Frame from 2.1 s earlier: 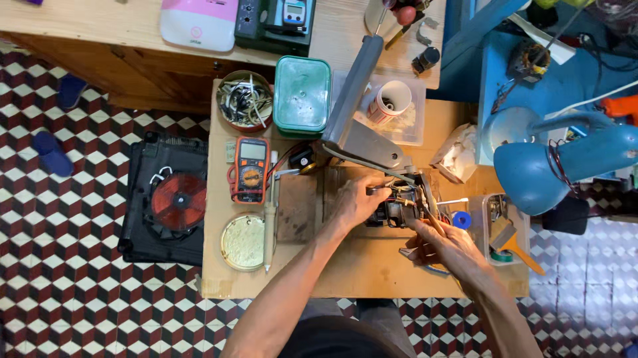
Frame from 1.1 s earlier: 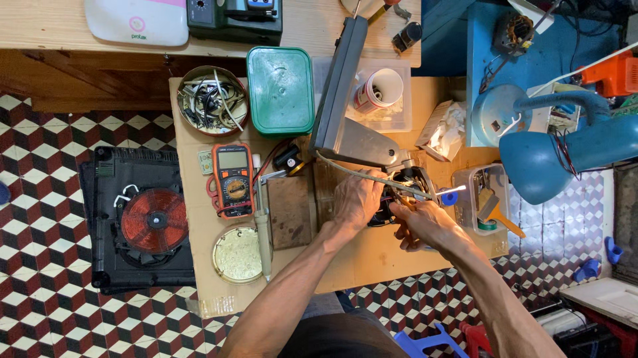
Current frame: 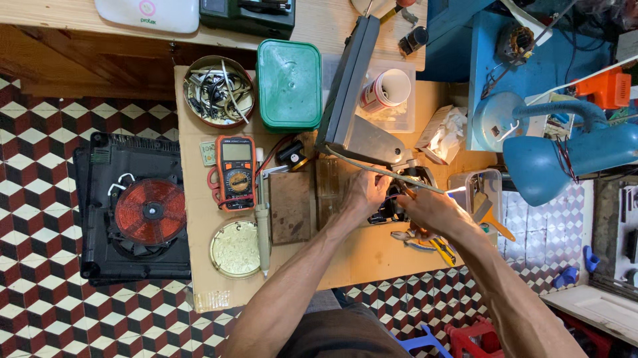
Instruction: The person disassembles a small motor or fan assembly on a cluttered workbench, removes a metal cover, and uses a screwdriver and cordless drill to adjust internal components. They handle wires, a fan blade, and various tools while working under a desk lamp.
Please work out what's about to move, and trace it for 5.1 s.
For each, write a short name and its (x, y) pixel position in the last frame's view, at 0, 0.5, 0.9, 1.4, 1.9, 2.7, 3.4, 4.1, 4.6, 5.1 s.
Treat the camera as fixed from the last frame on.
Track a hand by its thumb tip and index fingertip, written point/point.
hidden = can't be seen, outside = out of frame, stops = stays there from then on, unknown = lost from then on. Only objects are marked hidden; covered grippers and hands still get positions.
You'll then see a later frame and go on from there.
orange-handled wire cutters: (408, 195) (409, 196) (410, 196) (406, 198) (405, 196) (408, 192) (404, 188) (398, 186) (395, 252) (350, 297)
fan motor with shaft: (399, 194) (398, 194) (396, 196) (392, 196) (392, 194) (393, 193) (390, 192) (392, 191) (398, 221) (398, 221)
left hand: (385, 176)/(385, 178) (387, 175)/(383, 176) (383, 175)/(380, 179) (379, 176)/(385, 173) (382, 176)/(380, 176) (382, 174)/(384, 167) (382, 176)/(380, 173) (381, 173)/(378, 173) (312, 223)/(312, 220) (234, 265)/(244, 266)
right hand: (397, 196)/(416, 223) (399, 203)/(403, 217) (400, 202)/(413, 229) (401, 202)/(408, 220) (403, 204)/(409, 218) (399, 190)/(410, 213) (390, 190)/(399, 208) (389, 188)/(397, 202) (386, 258)/(396, 280) (348, 300)/(347, 311)

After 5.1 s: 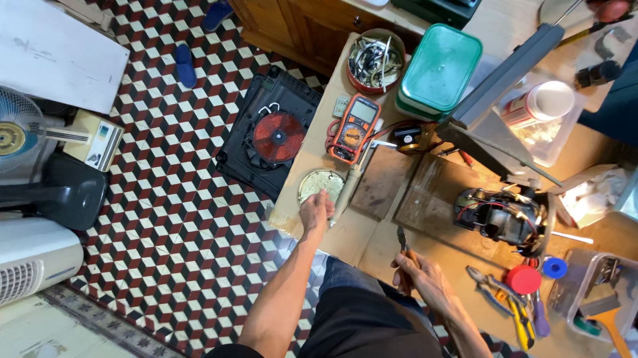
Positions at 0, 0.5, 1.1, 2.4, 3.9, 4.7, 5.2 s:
orange-handled wire cutters: (405, 257) (418, 271) (445, 286) (529, 226) stops
fan motor with shaft: (505, 219) (505, 219) (505, 219) (533, 222) (539, 230) (532, 219) (533, 220)
left hand: (321, 191)/(327, 199) (325, 199)/(330, 209) (432, 227)/(429, 242) (518, 265)/(500, 241) (549, 268)/(538, 219) (540, 260)/(520, 199) (536, 257)/(516, 196)
right hand: (401, 256)/(395, 271) (421, 275)/(415, 286) (455, 297)/(438, 299) (554, 247)/(552, 234) (536, 230)/(528, 227) (552, 202)/(541, 200) (551, 200)/(538, 198)

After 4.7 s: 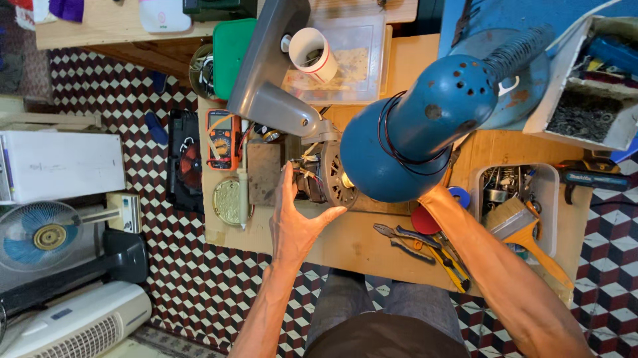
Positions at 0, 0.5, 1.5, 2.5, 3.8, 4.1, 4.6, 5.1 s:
left hand: (344, 212)/(287, 163) (342, 210)/(285, 161) (283, 222)/(285, 213) (265, 203)/(262, 187) (277, 206)/(276, 189) (253, 206)/(264, 189) (267, 233)/(287, 217) (331, 263)/(331, 245)
right hand: (377, 145)/(373, 147) (375, 143)/(369, 145) (372, 247)/(366, 243) (347, 257)/(350, 243) (362, 261)/(363, 245) (389, 262)/(384, 267) (452, 258)/(457, 255) (464, 253)/(468, 242)

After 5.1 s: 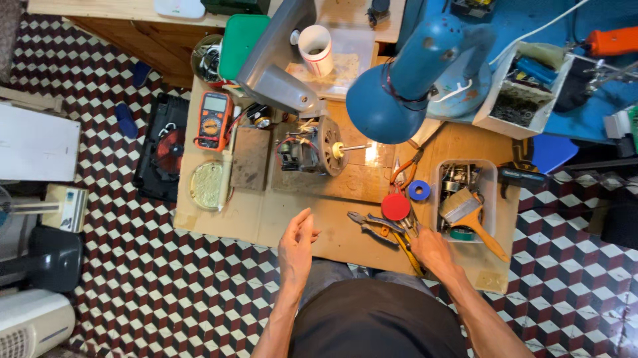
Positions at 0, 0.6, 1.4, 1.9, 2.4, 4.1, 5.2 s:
green-handled knife: hidden hidden hidden hidden hidden outside (428, 235)
left hand: (306, 222)/(306, 212) (330, 210)/(341, 210) (345, 206)/(350, 203) (340, 205)/(345, 202) (350, 191)/(354, 192) outside (358, 266)/(352, 259)
right hand: (415, 239)/(418, 232) (472, 233)/(483, 221) (480, 215)/(483, 208) (447, 205)/(450, 186) (413, 192)/(414, 172) (288, 200)/(290, 188) (424, 237)/(420, 235)

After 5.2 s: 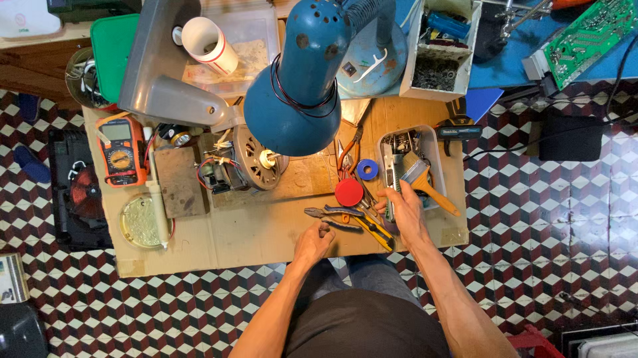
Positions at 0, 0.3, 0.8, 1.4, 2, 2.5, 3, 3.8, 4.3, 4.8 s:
yellow utility knife: (376, 232) (376, 232) (376, 232) (376, 232) (376, 232) (373, 223) (407, 223) (309, 168) (275, 169) (254, 170)
green-handled knife: (392, 187) (394, 187) (396, 191) (429, 147) (420, 151) stops
left hand: (332, 233)/(325, 227) (330, 230)/(325, 224) (337, 229)/(330, 221) (341, 241)/(335, 233) (336, 245)/(331, 239) (342, 243)/(335, 234) (344, 237)/(338, 227) (272, 180)/(232, 129) stops
right hand: (388, 190)/(384, 189) (400, 179)/(393, 192) (399, 183)/(396, 203) (430, 151)/(440, 157) (377, 240)/(383, 216) (395, 234)/(396, 227) (433, 218)/(427, 208) (298, 178)/(297, 174) (285, 165)/(276, 158) (284, 166)/(281, 166)

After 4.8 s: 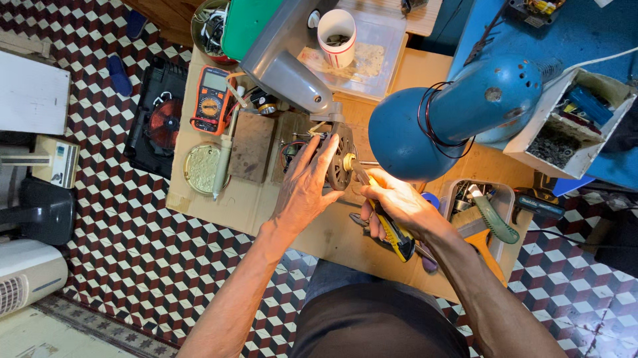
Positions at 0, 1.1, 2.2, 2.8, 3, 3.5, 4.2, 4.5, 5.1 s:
yellow utility knife: (387, 223) (388, 217) (390, 201) (383, 200) (383, 197) (425, 197) (393, 189) (391, 195) (395, 224)
left hand: (340, 196)/(334, 138) (342, 195)/(336, 139) (350, 190)/(345, 146) (341, 171)/(343, 157) stops
right hand: (364, 189)/(358, 186) (369, 191)/(362, 186) (382, 192)/(372, 174) (380, 192)/(368, 171) (382, 194)/(366, 174) (388, 190)/(371, 173) (372, 178)/(373, 188) (371, 177)/(364, 174) (364, 178)/(356, 175)

